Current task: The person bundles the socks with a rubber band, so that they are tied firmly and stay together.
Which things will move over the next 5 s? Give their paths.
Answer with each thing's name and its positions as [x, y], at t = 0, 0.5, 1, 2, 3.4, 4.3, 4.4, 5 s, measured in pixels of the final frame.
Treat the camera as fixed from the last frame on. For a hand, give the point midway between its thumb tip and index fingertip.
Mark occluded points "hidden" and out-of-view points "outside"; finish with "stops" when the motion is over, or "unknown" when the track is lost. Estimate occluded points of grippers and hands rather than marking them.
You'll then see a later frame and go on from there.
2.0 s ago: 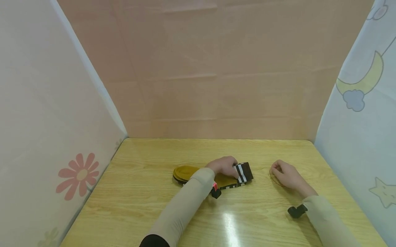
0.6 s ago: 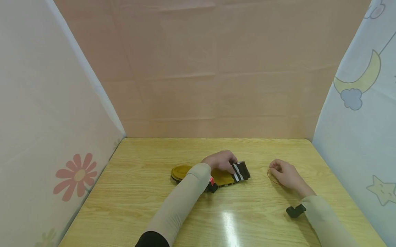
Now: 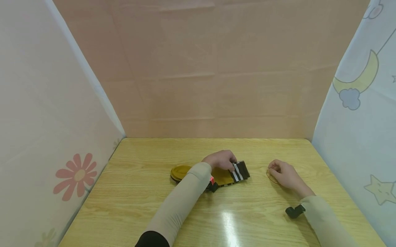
thin rubber band: [269, 174] [267, 172] [259, 171] [256, 164] [255, 169] [229, 169] stops
right hand: [273, 171] [272, 170] [263, 168] [264, 162] [250, 167] [231, 168] [231, 168] [229, 170]

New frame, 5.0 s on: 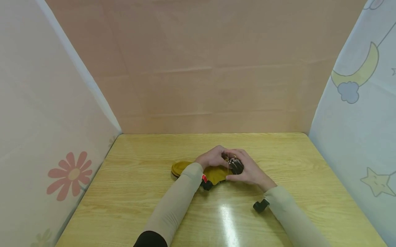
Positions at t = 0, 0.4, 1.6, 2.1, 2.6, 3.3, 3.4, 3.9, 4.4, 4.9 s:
thin rubber band: [228, 165] [228, 165] [231, 164] [232, 164] [234, 165] hidden hidden hidden [240, 161] [231, 162]
left hand: [238, 166] [237, 167] [237, 166] [234, 164] [234, 161] [244, 161] [244, 160] [240, 157] [231, 154] [225, 160]
right hand: [229, 166] [230, 167] [232, 167] [236, 165] [242, 161] [244, 155] [244, 155] [240, 154] [241, 154] [229, 163]

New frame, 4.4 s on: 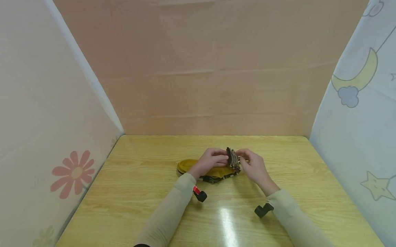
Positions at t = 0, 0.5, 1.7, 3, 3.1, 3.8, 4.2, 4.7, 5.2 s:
thin rubber band: [241, 162] [233, 163] [233, 163] [232, 164] [232, 164] [230, 168] [227, 167] stops
left hand: [232, 155] [226, 161] [220, 164] stops
right hand: [242, 156] [230, 164] [234, 164] [240, 171] [242, 174] [237, 180] [233, 169] [230, 157] [227, 159]

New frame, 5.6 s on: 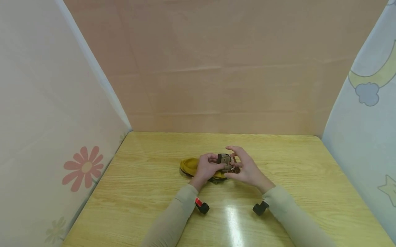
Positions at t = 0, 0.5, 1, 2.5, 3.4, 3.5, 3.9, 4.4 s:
stack of yellow and brown socks: [217, 174] [218, 175] [220, 175] [223, 175] [224, 170] [224, 170] [223, 168] [222, 168]
thin rubber band: [231, 164] [231, 162] [234, 161] [240, 161] [239, 161] [240, 161] [241, 163] [243, 164]
left hand: [227, 163] [229, 161] [235, 159] [242, 158] [230, 160] [228, 161] [222, 165] [210, 169]
right hand: [228, 162] [228, 162] [233, 161] [241, 162] [243, 161] [244, 160] [251, 162] [253, 164]

